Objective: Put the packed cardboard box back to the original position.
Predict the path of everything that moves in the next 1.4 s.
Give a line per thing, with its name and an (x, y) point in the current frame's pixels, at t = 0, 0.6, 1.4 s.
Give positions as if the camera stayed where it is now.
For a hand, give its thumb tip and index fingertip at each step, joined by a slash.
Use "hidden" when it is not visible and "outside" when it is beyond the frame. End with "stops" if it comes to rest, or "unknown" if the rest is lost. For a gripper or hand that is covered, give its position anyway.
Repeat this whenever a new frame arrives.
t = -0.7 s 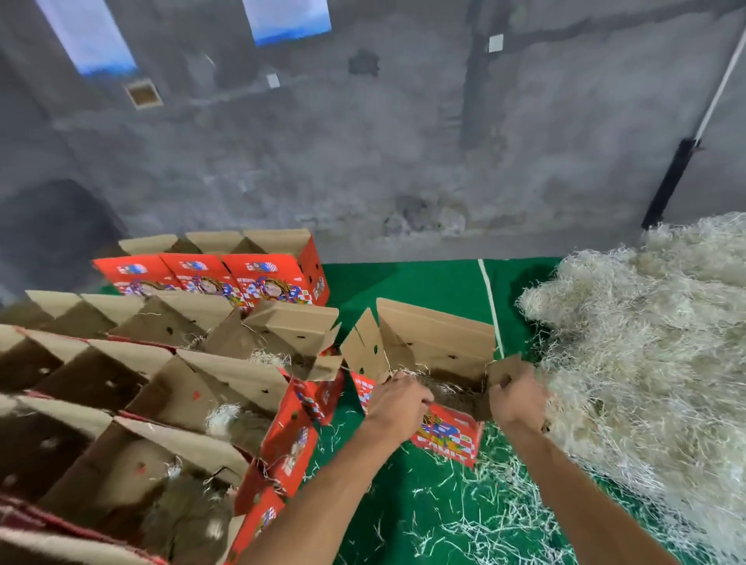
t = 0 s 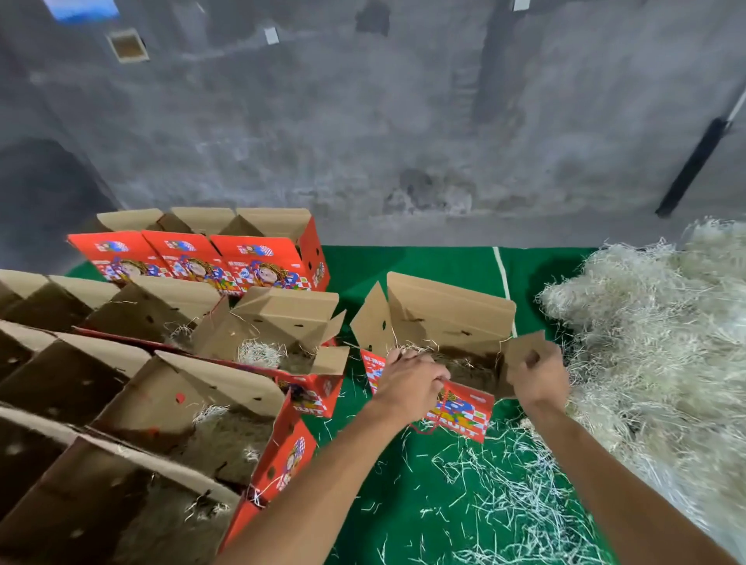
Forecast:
open red cardboard box with shredded paper: (438, 353) (414, 287) (373, 260)
left hand: (442, 379)/(448, 375) (404, 321)/(416, 305) (371, 299)/(382, 271)
right hand: (525, 366)/(532, 358) (452, 310)/(457, 309) (411, 271)/(414, 272)

